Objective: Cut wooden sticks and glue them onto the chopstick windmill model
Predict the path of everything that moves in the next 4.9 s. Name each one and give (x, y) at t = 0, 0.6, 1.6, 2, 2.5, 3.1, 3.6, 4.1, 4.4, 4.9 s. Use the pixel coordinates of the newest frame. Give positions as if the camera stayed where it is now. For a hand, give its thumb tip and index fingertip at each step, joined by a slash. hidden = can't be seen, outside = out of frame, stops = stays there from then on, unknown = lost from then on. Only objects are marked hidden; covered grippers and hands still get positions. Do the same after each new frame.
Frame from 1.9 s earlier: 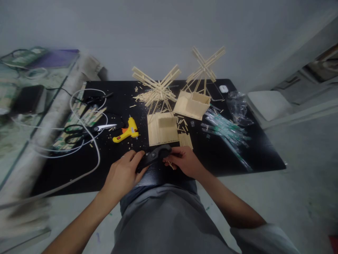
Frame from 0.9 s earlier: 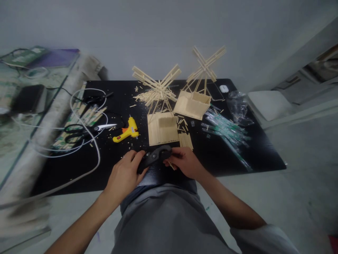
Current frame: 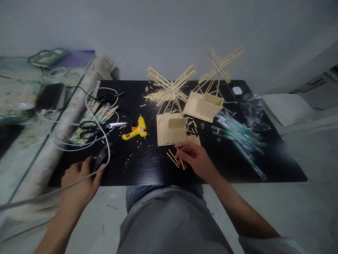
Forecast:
yellow hot glue gun: (138, 130) (138, 130) (138, 130) (138, 130) (138, 130) (138, 129) (138, 118) (137, 116) (140, 116) (142, 118)
short wooden stick: (181, 161) (185, 154) (188, 156) (185, 156) (188, 157) (191, 143) (191, 125) (188, 130) (185, 130) (183, 140)
left hand: (104, 164)/(92, 157) (105, 156)/(93, 146) (131, 143)/(135, 149) (142, 149)/(145, 152) (157, 151)/(160, 152) (132, 137)/(134, 125) (137, 126)/(135, 118) (143, 120)/(145, 120) (144, 119)/(148, 122) (143, 125)/(148, 128)
right hand: (176, 152)/(175, 148) (183, 145)/(184, 141) (185, 147)/(186, 144) (183, 148)/(184, 145) (185, 148)/(185, 146) (189, 135)/(188, 130) (190, 117)/(194, 116) (187, 123)/(191, 122) (183, 126)/(187, 127) (179, 132)/(184, 134)

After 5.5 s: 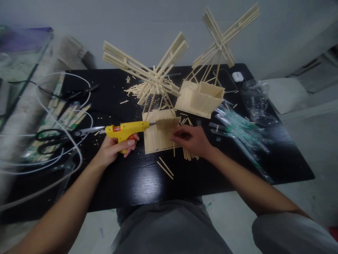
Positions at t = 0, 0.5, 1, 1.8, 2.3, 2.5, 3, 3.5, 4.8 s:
yellow hot glue gun: (127, 131) (132, 136) (133, 136) (135, 134) (135, 135) (135, 134) (136, 137) (138, 136) (144, 141)
short wooden stick: (174, 147) (176, 133) (179, 138) (176, 159) stops
right hand: (169, 138)/(173, 137) (181, 121)/(184, 126) (178, 126)/(180, 130) (166, 149)/(172, 149) (169, 145)/(173, 148) (176, 147)/(171, 150) (176, 152)/(173, 157) (187, 150)/(180, 151) (186, 149)/(188, 141)

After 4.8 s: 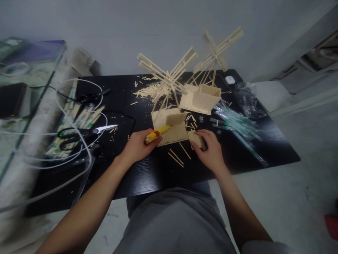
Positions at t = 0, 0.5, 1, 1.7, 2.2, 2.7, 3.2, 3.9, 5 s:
right hand: (192, 141)/(194, 134) (190, 142)/(191, 132) (192, 140)/(194, 132) (196, 138)/(196, 134) (197, 138)/(197, 134) (198, 137)/(197, 134) (199, 137)/(198, 134) (190, 140)/(194, 129) (195, 157)/(190, 142)

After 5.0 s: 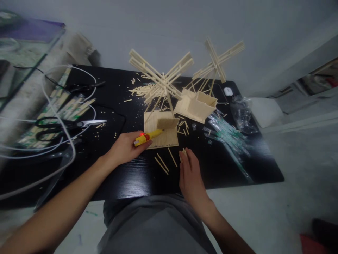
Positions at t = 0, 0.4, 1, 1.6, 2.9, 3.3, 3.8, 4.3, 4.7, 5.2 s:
short wooden stick: (161, 165) (161, 165) (156, 166) (152, 168) hidden hidden hidden hidden hidden hidden
short wooden stick: (163, 162) (163, 162) (156, 162) (155, 162) hidden hidden hidden hidden hidden hidden
bundle of cut wooden sticks: (183, 155) (175, 154) (169, 159) (170, 160) (172, 157) (172, 158) (173, 156) (170, 155) (171, 155) (168, 158)
right hand: (182, 165)/(179, 149) (163, 169)/(170, 149) (148, 174)/(163, 146) (148, 175)/(163, 147) (150, 177)/(145, 160) (155, 174)/(143, 163) (151, 178)/(150, 159) (157, 179)/(151, 171) (153, 174)/(150, 166) (159, 179)/(156, 165)

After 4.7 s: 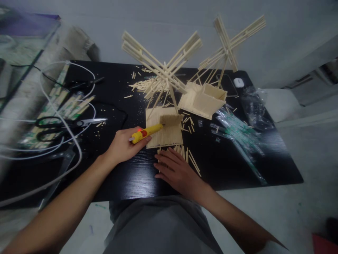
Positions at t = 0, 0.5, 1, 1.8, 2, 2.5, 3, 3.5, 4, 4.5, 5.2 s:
right hand: (157, 175)/(153, 166) (162, 180)/(159, 166) (163, 172)/(159, 164) (161, 170)/(157, 166) (161, 170)/(157, 166) (171, 175)/(165, 163) (172, 171)/(167, 163) (170, 169)/(165, 163) stops

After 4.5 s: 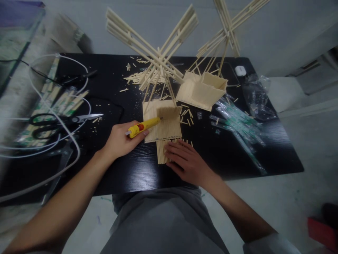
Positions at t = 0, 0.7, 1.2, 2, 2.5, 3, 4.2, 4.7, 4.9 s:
yellow hot glue gun: (144, 126) (144, 127) (144, 126) (147, 134) (151, 137) (151, 138) (153, 140) stops
left hand: (147, 131)/(139, 136) (147, 131)/(139, 136) (146, 131)/(139, 136) (148, 138)/(146, 135) (153, 142)/(148, 141) (156, 145)/(149, 140) (157, 147)/(151, 142) stops
right hand: (169, 163)/(163, 156) (168, 163)/(163, 155) (168, 162)/(163, 154) (168, 164)/(164, 156) (180, 166)/(175, 158) (172, 164)/(166, 156) (171, 162)/(166, 155) (171, 161)/(166, 156) (169, 164)/(166, 155)

